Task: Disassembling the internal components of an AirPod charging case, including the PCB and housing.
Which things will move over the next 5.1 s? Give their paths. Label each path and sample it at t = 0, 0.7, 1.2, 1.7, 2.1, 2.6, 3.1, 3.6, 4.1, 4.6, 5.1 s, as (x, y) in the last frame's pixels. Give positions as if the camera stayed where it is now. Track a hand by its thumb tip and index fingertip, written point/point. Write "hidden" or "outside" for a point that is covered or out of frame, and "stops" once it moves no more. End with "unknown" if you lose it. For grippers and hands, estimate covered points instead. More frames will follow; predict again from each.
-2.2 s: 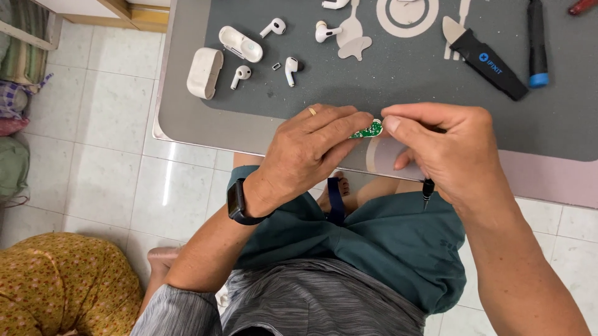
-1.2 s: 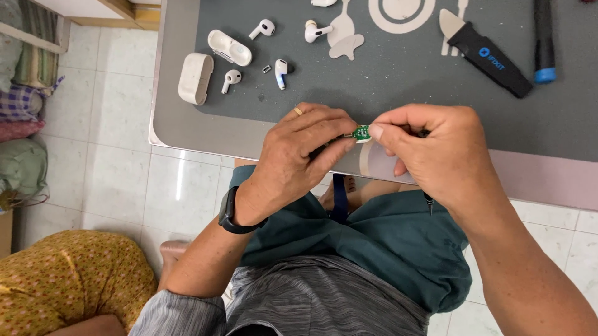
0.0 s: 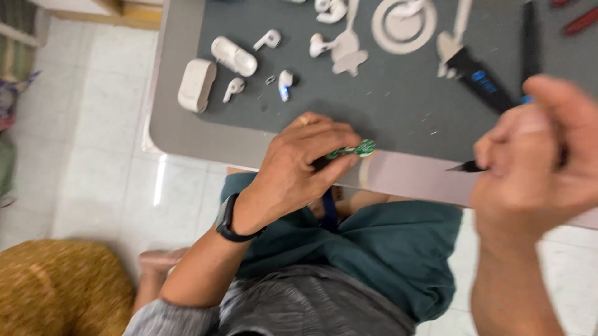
white case insert with green circuit board: (355, 149) (360, 151) (363, 149) (363, 150) (361, 151) (364, 156) stops
black precision screwdriver with silver rings: (475, 166) (503, 158) (496, 56) (473, 41) (477, 71) (459, 157) (453, 161) (450, 162) (449, 164) stops
left hand: (357, 161)/(359, 146) (353, 160)/(358, 147) (355, 159)/(360, 146) (356, 158)/(360, 146) (353, 157)/(358, 146) (355, 164)/(362, 152) (356, 164)/(362, 152) (355, 163)/(361, 151) (355, 163)/(362, 151) (354, 165)/(365, 151) (350, 162)/(370, 155)
right hand: (535, 117)/(541, 88) (495, 157)/(531, 129) (492, 35)/(532, 39) (473, 23)/outside (490, 55)/(558, 19) (474, 144)/(528, 119) (463, 146)/(515, 120) (456, 148)/(512, 126) (454, 151)/(507, 131) (458, 149)/(499, 140) (456, 151)/(498, 140)

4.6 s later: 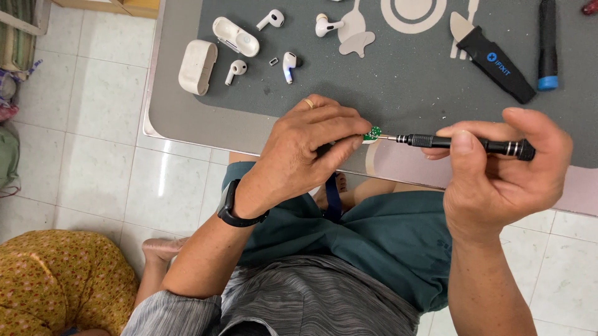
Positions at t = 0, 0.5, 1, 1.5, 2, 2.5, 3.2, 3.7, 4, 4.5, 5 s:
black precision screwdriver with silver rings: (460, 144) (456, 144) (458, 142) (426, 130) (398, 131) (392, 131) (387, 132) (403, 124) (395, 126) (385, 129) (391, 127)
left hand: (358, 146)/(370, 130) (354, 143)/(375, 134) (351, 145)/(376, 135) (352, 142)/(371, 123) stops
right hand: (469, 126)/(514, 113) (467, 128)/(513, 114) (465, 121)/(510, 108) (409, 115)/(427, 107) (396, 133)/(388, 115) (397, 133)/(373, 100) (399, 126)/(369, 92) (378, 113)/(379, 89) (375, 114)/(368, 93) (386, 116)/(362, 99) (384, 111)/(371, 96)

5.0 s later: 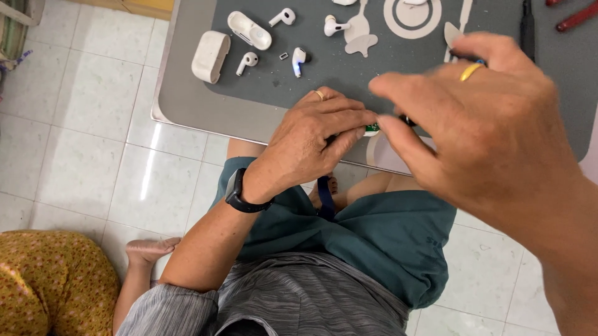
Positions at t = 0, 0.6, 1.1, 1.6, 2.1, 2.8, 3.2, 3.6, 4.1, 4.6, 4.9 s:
white case insert with green circuit board: (371, 130) (373, 130) (371, 129) (373, 129) (373, 129) (372, 129) (371, 129) (372, 129) (371, 131) (359, 125) (364, 129)
black precision screwdriver with silver rings: (406, 119) (414, 113) (413, 113) (414, 109) (410, 114) (407, 117) (404, 110) (405, 110) (403, 112) (465, 93) (480, 85)
left hand: (358, 135)/(375, 120) (359, 134)/(376, 120) (358, 136)/(376, 120) (358, 136)/(376, 119) (358, 135)/(376, 119) (359, 135)/(376, 121) (356, 135)/(374, 122) (360, 136)/(375, 121) (358, 135)/(376, 123) (336, 148)/(346, 101) (344, 141)/(350, 119)
right hand: (398, 105)/(389, 90) (402, 107)/(392, 66) (391, 106)/(393, 66) (391, 105)/(387, 65) (392, 110)/(380, 68) (398, 120)/(375, 72) (391, 114)/(370, 64) (395, 113)/(376, 65) (388, 113)/(377, 60) (437, 94)/(461, 22) (471, 74)/(527, 27)

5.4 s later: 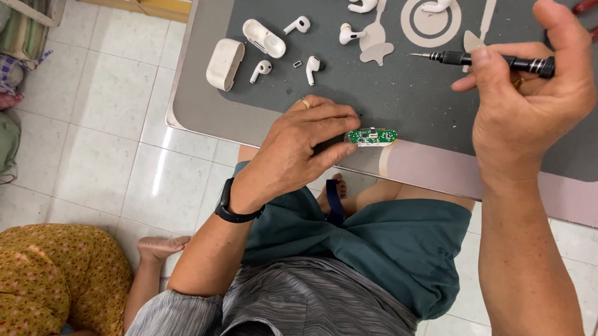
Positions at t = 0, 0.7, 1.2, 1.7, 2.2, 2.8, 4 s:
white case insert with green circuit board: (371, 137) (371, 140) (373, 142) (376, 139) (383, 144) stops
black precision screwdriver with silver rings: (486, 61) (489, 54) (488, 63) (494, 67) (486, 78) (488, 78) (484, 37)
left hand: (353, 151)/(359, 127) (351, 157)/(360, 126) (349, 152)/(359, 137) (353, 156)/(359, 122) (363, 152)/(369, 134) (369, 160)/(369, 131) (361, 154)/(367, 134)
right hand: (486, 43)/(540, 7) (494, 36)/outside (491, 48)/(542, 12) (502, 55)/(555, 19) (490, 66)/(497, 55) (492, 66)/(533, 33) (487, 24)/outside

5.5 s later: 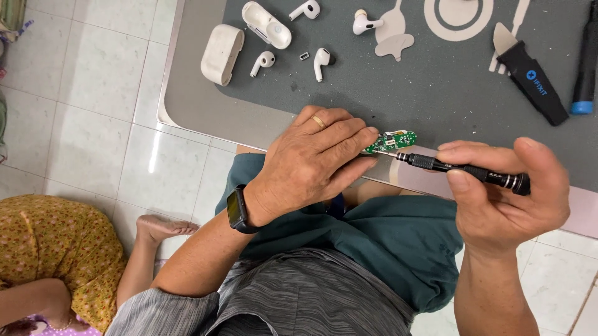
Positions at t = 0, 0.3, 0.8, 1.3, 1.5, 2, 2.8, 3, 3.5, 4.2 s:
white case insert with green circuit board: (390, 142) (390, 142) (391, 141) (391, 142) (392, 142) (394, 141) (371, 143) (384, 138) (378, 137) (373, 141)
black precision screwdriver with silver rings: (456, 169) (455, 168) (456, 167) (458, 169) (459, 169) (453, 163) (410, 150) (398, 146) (393, 146) hidden
left hand: (374, 157)/(377, 128) (373, 157)/(377, 129) (375, 158)/(377, 129) (376, 158)/(378, 129) (374, 157)/(378, 129) (372, 153)/(379, 128) (367, 151)/(377, 128) (365, 151)/(375, 128) (366, 149)/(374, 130) (360, 148)/(374, 126)
right hand: (453, 166)/(525, 134) (453, 164)/(524, 132) (450, 162)/(520, 130) (452, 162)/(521, 131) (457, 161)/(517, 137) (434, 149)/(465, 112) (391, 142)/(364, 102) (391, 140)/(360, 90) (391, 136)/(363, 93) (370, 132)/(366, 118)

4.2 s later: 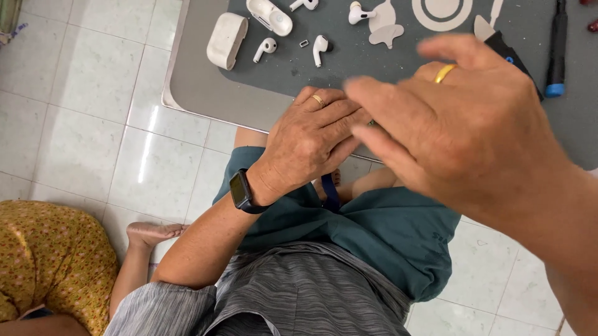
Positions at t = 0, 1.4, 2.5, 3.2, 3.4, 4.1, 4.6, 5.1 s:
white case insert with green circuit board: (371, 123) (377, 118) (381, 119) (377, 79) (379, 83) (381, 94) (392, 94) (384, 93)
black precision screwdriver with silver rings: hidden hidden (449, 98) (488, 88) (475, 89) (482, 89) stops
left hand: (358, 132)/(371, 108) (366, 128)/(373, 110) (367, 129)/(371, 106) (356, 89)/(361, 57) (356, 94)/(362, 63) (358, 98)/(363, 73) (376, 136)/(385, 73) (388, 104)/(389, 64)
right hand: (370, 104)/(367, 88) (382, 114)/(368, 70) (422, 84)/(437, 31) (490, 101)/(495, 89) (460, 97)/(468, 83) (401, 97)/(409, 74) (417, 92)/(415, 69) (380, 110)/(388, 78)

